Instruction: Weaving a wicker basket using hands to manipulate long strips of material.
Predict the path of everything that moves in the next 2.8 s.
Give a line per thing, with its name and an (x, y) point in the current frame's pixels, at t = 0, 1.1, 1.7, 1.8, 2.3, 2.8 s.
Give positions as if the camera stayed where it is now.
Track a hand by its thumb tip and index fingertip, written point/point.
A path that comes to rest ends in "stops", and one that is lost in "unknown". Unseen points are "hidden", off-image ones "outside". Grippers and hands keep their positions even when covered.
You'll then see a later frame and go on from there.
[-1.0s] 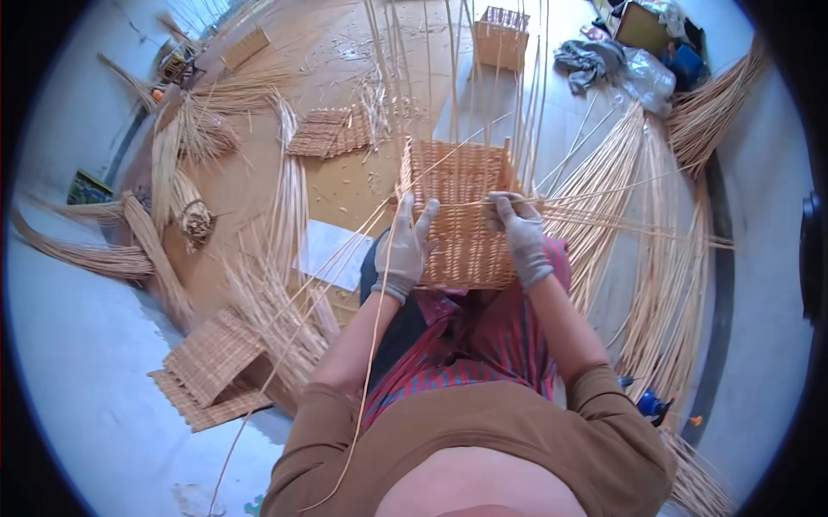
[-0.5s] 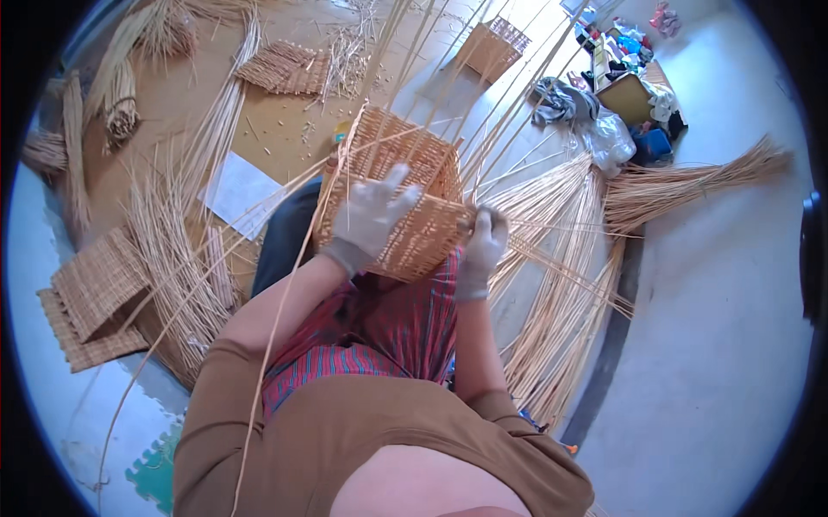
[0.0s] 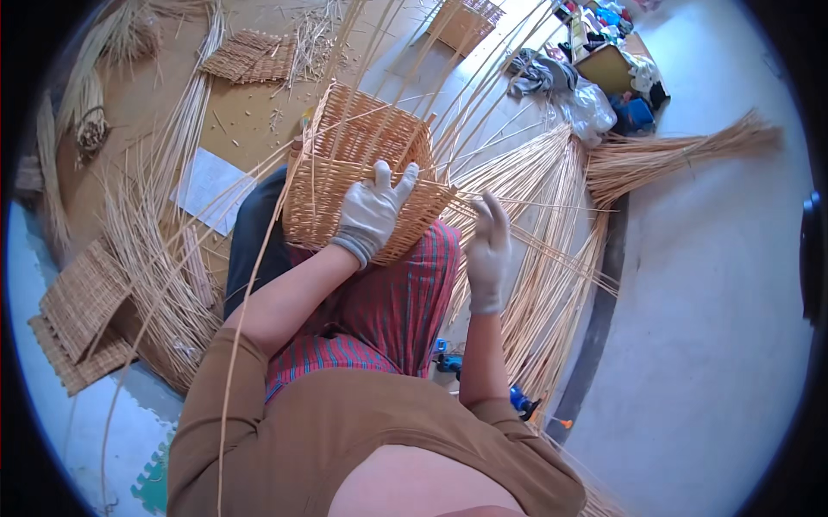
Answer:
long wicker strip: (194, 246) (257, 275) (402, 66) (447, 177) (517, 231) (517, 242)
left hand: (384, 194)/(412, 165) (281, 186)/(281, 178) (320, 161)/(315, 147) (319, 154)/(308, 143) (372, 198)/(393, 168) (418, 213)/(435, 192)
right hand: (471, 228)/(484, 193) (273, 251)/(267, 229) (371, 103)/(409, 61) (405, 152)/(420, 133) (475, 185)/(493, 173) (470, 183)/(478, 171)

